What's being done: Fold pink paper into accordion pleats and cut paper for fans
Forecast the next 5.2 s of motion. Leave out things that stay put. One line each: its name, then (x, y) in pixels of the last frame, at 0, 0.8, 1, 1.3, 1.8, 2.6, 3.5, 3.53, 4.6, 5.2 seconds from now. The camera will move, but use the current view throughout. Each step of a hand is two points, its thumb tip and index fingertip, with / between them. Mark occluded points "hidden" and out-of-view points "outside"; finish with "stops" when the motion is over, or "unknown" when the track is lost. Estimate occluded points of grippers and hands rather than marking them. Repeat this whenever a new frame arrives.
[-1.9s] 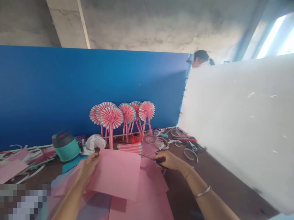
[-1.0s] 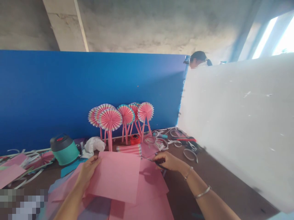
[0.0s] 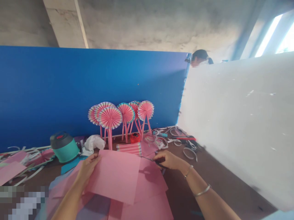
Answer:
pink paper sheet: (115, 175) (115, 175) (115, 176) (115, 176) (115, 176) (115, 176) (86, 177) stops
black-handled scissors: (154, 160) (154, 160) (154, 160) (154, 160) (154, 160) (155, 160) (165, 149) (165, 149) hidden hidden
thin roll of white tape: (161, 143) (161, 143) (161, 143) (161, 143) (161, 143) (161, 143) (161, 143) (161, 143) (161, 143) (156, 139)
pink paper sheet: (142, 205) (142, 205) (142, 205) (142, 205) (142, 205) (142, 205) (139, 187) (139, 187) (144, 187) (144, 188)
left hand: (104, 155)/(103, 158) (104, 155)/(103, 157) (104, 155)/(103, 158) (104, 155)/(103, 158) (104, 155)/(103, 157) (105, 156)/(103, 157) (121, 173)/(121, 167) (121, 173)/(122, 167) (138, 193)/(143, 182) (138, 188)/(141, 186)
right hand: (157, 165)/(152, 164) (157, 167)/(153, 164) (157, 167)/(152, 164) (157, 167)/(153, 164) (156, 167)/(153, 165) (157, 168)/(154, 166) (166, 151)/(167, 149) (166, 151)/(167, 150) (161, 150)/(158, 148) (160, 143)/(159, 145)

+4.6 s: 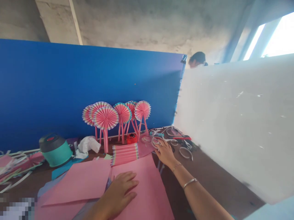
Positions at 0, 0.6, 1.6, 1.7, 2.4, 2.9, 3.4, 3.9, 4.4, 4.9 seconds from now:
thin roll of white tape: (158, 143) (154, 140) (134, 157) (134, 158) (148, 163) (150, 165) (150, 165) (156, 161) stops
pink paper sheet: (142, 188) (141, 190) (138, 198) stops
left hand: (135, 195)/(140, 184) (135, 190)/(138, 188) (125, 169)/(125, 172) (124, 168)/(124, 170) (114, 165)/(115, 166) (117, 167)/(119, 162) (114, 173)/(119, 165) (116, 172)/(120, 166) stops
right hand: (158, 150)/(155, 148) (157, 143)/(156, 145) (137, 170)/(135, 172) (136, 171)/(135, 172) (148, 163)/(146, 164) (153, 172)/(153, 174) (155, 173)/(156, 176) (157, 172)/(161, 175) (157, 171)/(161, 175) (157, 171)/(159, 173)

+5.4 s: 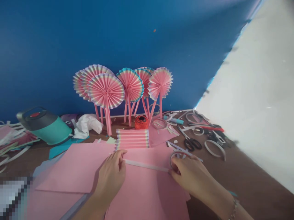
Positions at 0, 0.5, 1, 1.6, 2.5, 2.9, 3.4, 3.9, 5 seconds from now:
right hand: (174, 168)/(176, 173) (174, 168)/(177, 173) (173, 167)/(177, 173) (174, 168)/(177, 173) (178, 172)/(182, 178) (180, 175)/(183, 178) (180, 173)/(182, 177) (177, 167)/(179, 171) (176, 168)/(178, 172)

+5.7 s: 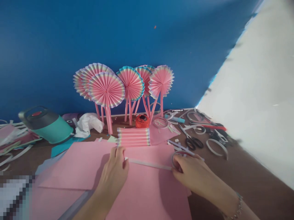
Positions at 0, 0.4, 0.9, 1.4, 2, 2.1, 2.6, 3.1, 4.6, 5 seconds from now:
thin roll of white tape: (180, 161) (180, 160) (181, 160) (185, 165) (183, 165) (183, 164) (188, 161) (194, 161) hidden hidden
left hand: (123, 159)/(126, 153) (120, 158)/(126, 156) (125, 177)/(137, 165) (127, 177)/(143, 163) (126, 176)/(142, 163) (126, 177)/(141, 163) (131, 175)/(142, 170) (166, 173)/(170, 174) (154, 187)/(162, 182) (157, 188)/(163, 183)
right hand: (177, 167)/(179, 171) (180, 167)/(181, 170) (179, 166)/(182, 171) (185, 169)/(192, 180) (184, 169)/(179, 169) (184, 171)/(179, 170) (185, 174)/(179, 170) (183, 172)/(180, 169) (185, 171)/(178, 173) (180, 170)/(175, 171)

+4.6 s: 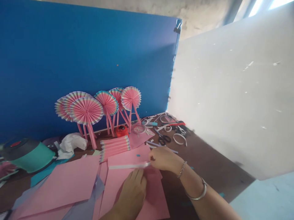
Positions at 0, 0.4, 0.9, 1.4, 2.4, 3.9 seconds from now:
left hand: (138, 184)/(144, 179) (140, 185)/(145, 179) (143, 186)/(147, 178) (143, 188)/(146, 179) (145, 187)/(147, 176) (139, 186)/(148, 173)
right hand: (156, 161)/(153, 165) (152, 161)/(150, 164) (151, 158)/(150, 162) (144, 153)/(139, 144) (135, 150)/(133, 145) (130, 156)/(127, 150)

